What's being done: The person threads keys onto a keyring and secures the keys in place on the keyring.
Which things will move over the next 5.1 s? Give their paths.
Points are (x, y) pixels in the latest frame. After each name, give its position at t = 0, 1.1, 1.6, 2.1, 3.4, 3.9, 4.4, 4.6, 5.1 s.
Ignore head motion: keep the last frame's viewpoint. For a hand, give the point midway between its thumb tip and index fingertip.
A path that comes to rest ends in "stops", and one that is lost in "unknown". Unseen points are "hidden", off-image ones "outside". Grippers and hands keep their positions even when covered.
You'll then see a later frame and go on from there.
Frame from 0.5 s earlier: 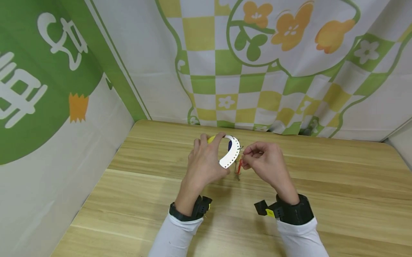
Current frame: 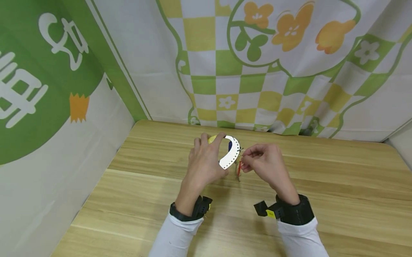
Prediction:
key with red tag: (239, 168) (236, 169) (235, 169) (235, 168) (235, 162) (232, 159) stops
right hand: (237, 157) (235, 158) (233, 157) (232, 157) (233, 150) (229, 149) unknown

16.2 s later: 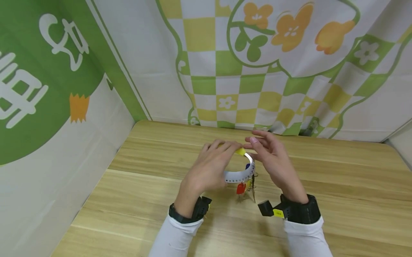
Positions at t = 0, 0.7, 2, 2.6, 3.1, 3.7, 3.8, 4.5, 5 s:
metal key organizer ring with yellow grip and tagged keys: (239, 166) (236, 161) (240, 143) (237, 138) (241, 142) (236, 152) (236, 153) (236, 152) (235, 165)
key with red tag: (241, 189) (235, 190) (227, 170) (225, 165) (231, 175) (227, 181) (225, 179) (228, 177) (219, 184)
left hand: (227, 163) (222, 156) (221, 137) (217, 133) (220, 138) (218, 146) (218, 146) (222, 149) (222, 157)
right hand: (245, 136) (240, 142) (248, 140) (249, 139) (251, 143) (244, 152) (243, 152) (242, 155) (238, 166)

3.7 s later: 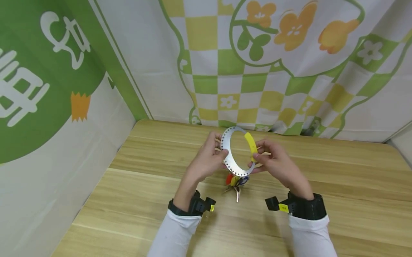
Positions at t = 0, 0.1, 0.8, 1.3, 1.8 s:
metal key organizer ring with yellow grip and tagged keys: (238, 152) (238, 152) (238, 151) (236, 165) (236, 164)
key with red tag: (229, 181) (227, 179) (229, 176) (220, 184) (221, 181)
left hand: (220, 145) (220, 145) (224, 149) (224, 156) (226, 155)
right hand: (245, 152) (245, 152) (244, 154) (240, 166) (240, 162)

